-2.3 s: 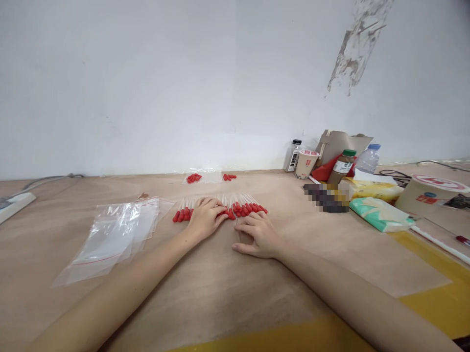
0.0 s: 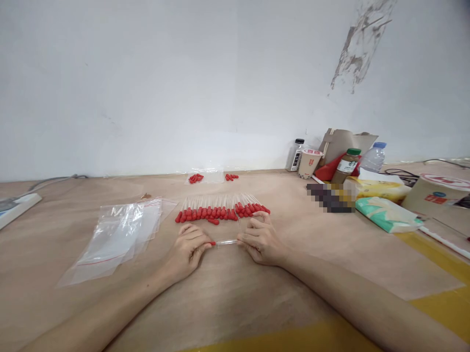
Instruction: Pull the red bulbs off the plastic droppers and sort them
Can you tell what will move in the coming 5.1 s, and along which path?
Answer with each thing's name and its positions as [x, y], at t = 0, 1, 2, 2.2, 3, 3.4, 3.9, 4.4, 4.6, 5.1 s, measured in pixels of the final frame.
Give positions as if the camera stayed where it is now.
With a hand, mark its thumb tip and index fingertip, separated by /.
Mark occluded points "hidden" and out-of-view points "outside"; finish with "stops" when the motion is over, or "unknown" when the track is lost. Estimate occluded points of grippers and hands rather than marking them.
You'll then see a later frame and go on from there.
red dropper bulb: [212, 243] [193, 232] hidden hidden hidden hidden [204, 228] stops
clear dropper tube: [231, 242] [234, 234] [230, 238] [230, 238] hidden hidden hidden hidden hidden hidden
red dropper bulb: hidden hidden [210, 213] [211, 225] [219, 242] [219, 245] [204, 235] [187, 227] [190, 230] hidden
clear dropper tube: hidden hidden [221, 204] [229, 213] [234, 240] [233, 244] [241, 230] [231, 235] [231, 236] hidden
left hand: [209, 242]/[210, 248] [193, 237]/[197, 234] [218, 210]/[216, 212] [206, 230]/[208, 227] [219, 246]/[226, 236] [217, 244]/[219, 248] [200, 237]/[206, 235] [191, 230]/[186, 229] [194, 236]/[193, 234] [219, 216]/[214, 213]
right hand: [241, 240]/[242, 244] [228, 252]/[231, 237] [233, 239]/[234, 227] [242, 232]/[242, 207] [236, 240]/[235, 241] [236, 242]/[236, 245] [248, 229]/[244, 229] [236, 233]/[233, 233] [227, 250]/[228, 235] [224, 263]/[225, 236]

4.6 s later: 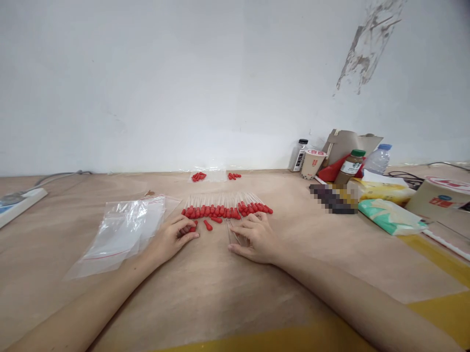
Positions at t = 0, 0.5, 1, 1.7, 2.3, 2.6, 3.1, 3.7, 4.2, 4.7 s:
red dropper bulb: hidden hidden [212, 208] [223, 239] [222, 247] [205, 241] [182, 221] [191, 229] hidden hidden
clear dropper tube: hidden hidden [225, 195] [238, 239] [236, 245] [241, 241] [241, 223] [237, 235] hidden hidden
left hand: [197, 233]/[195, 231] [222, 214]/[216, 212] [217, 208]/[215, 210] [215, 245]/[220, 241] [222, 246]/[220, 251] [207, 241]/[209, 245] [182, 225]/[182, 219] [192, 233]/[194, 231] [222, 246]/[225, 237] [219, 213]/[212, 212]
right hand: [229, 248]/[230, 233] [226, 260]/[227, 234] [243, 237]/[239, 221] [237, 240]/[233, 238] [236, 245]/[235, 247] [243, 240]/[241, 242] [247, 224]/[242, 225] [232, 253]/[232, 235] [230, 260]/[229, 236] [230, 260]/[229, 235]

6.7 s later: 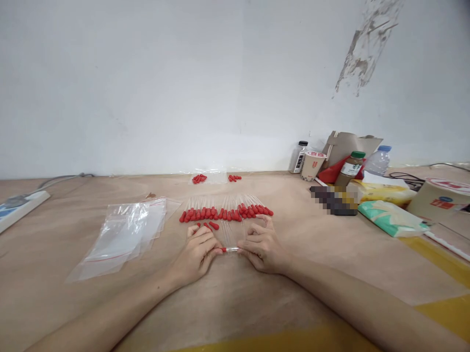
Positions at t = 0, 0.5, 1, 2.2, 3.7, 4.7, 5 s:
red dropper bulb: [222, 250] [185, 222] [182, 228] hidden [183, 232] stops
clear dropper tube: [236, 249] [249, 222] [246, 234] hidden hidden hidden hidden
red dropper bulb: hidden hidden hidden [218, 224] [219, 249] [175, 223] [177, 229]
clear dropper tube: hidden hidden hidden [235, 211] [235, 248] [244, 228] [241, 238]
left hand: [220, 248]/[218, 255] [184, 224]/[188, 218] [184, 230]/[182, 233] [219, 228]/[216, 227] [221, 249]/[218, 252] [177, 223]/[172, 222] [183, 227]/[175, 230]
right hand: [240, 249]/[239, 251] [258, 227]/[248, 222] [256, 235]/[247, 229] [253, 228]/[252, 207] [241, 247]/[240, 249] [246, 228]/[243, 231] [236, 248]/[237, 238]

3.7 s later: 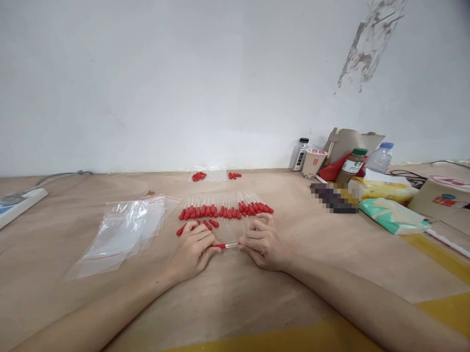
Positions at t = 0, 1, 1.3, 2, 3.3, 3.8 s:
red dropper bulb: [219, 246] [174, 220] [177, 227] hidden hidden hidden
clear dropper tube: [235, 245] [244, 226] [241, 236] hidden hidden hidden
red dropper bulb: hidden hidden hidden [209, 209] [220, 239] [219, 243]
left hand: [221, 247]/[218, 250] [177, 221]/[171, 220] [183, 224]/[174, 227] [217, 210]/[210, 210] [223, 244]/[225, 238] [221, 242]/[214, 249]
right hand: [241, 244]/[240, 246] [246, 226]/[243, 229] [236, 245]/[237, 236] [234, 258]/[235, 237] [238, 239]/[236, 239] [240, 240]/[239, 244]

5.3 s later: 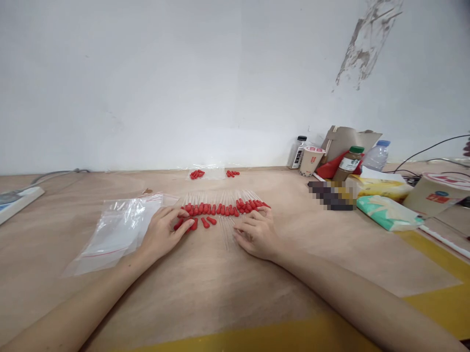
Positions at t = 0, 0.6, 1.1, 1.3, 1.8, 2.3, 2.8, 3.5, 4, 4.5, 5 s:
red dropper bulb: hidden [200, 208] [191, 211] [210, 227] [218, 235] [217, 240] [216, 243] [178, 219] [180, 225] hidden hidden
clear dropper tube: hidden hidden [210, 197] [228, 221] [234, 235] [232, 239] [231, 242] [242, 222] [238, 233] hidden hidden
left hand: [192, 220]/[188, 218] [209, 209]/[202, 207] [200, 208]/[199, 209] [204, 228]/[206, 228] [215, 240]/[219, 228] [219, 241]/[218, 243] [217, 243]/[215, 248] [182, 220]/[183, 213] [194, 223]/[192, 223] [196, 213]/[192, 210] [204, 208]/[197, 210]
right hand: [236, 232]/[235, 231] [231, 247]/[231, 233] [236, 232]/[235, 217] [238, 230]/[236, 210] [234, 236]/[231, 234] [234, 239]/[234, 241] [235, 241]/[235, 244] [246, 222]/[242, 223] [234, 237]/[235, 229] [231, 248]/[233, 231] [230, 258]/[232, 231]

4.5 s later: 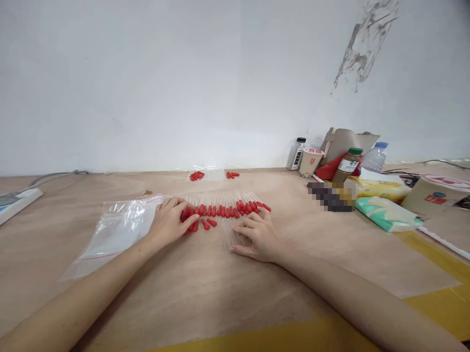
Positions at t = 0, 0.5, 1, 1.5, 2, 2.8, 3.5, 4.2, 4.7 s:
red dropper bulb: hidden [195, 209] [193, 223] [220, 233] [220, 240] [220, 245] [210, 235] [176, 225] hidden
clear dropper tube: hidden hidden [209, 210] [237, 233] [236, 240] [235, 244] [238, 232] [241, 229] hidden
left hand: [197, 215]/[193, 212] [204, 209]/[197, 211] [204, 220]/[204, 223] [211, 237]/[213, 239] [220, 241]/[216, 245] [218, 243]/[217, 251] [208, 237]/[212, 237] [177, 224]/[168, 225] [203, 219]/[200, 216]
right hand: [231, 250]/[233, 233] [230, 260]/[233, 233] [230, 255]/[233, 231] [235, 236]/[231, 230] [235, 239]/[233, 240] [236, 243]/[235, 245] [243, 232]/[238, 231] [240, 228]/[237, 228] [231, 248]/[233, 234]

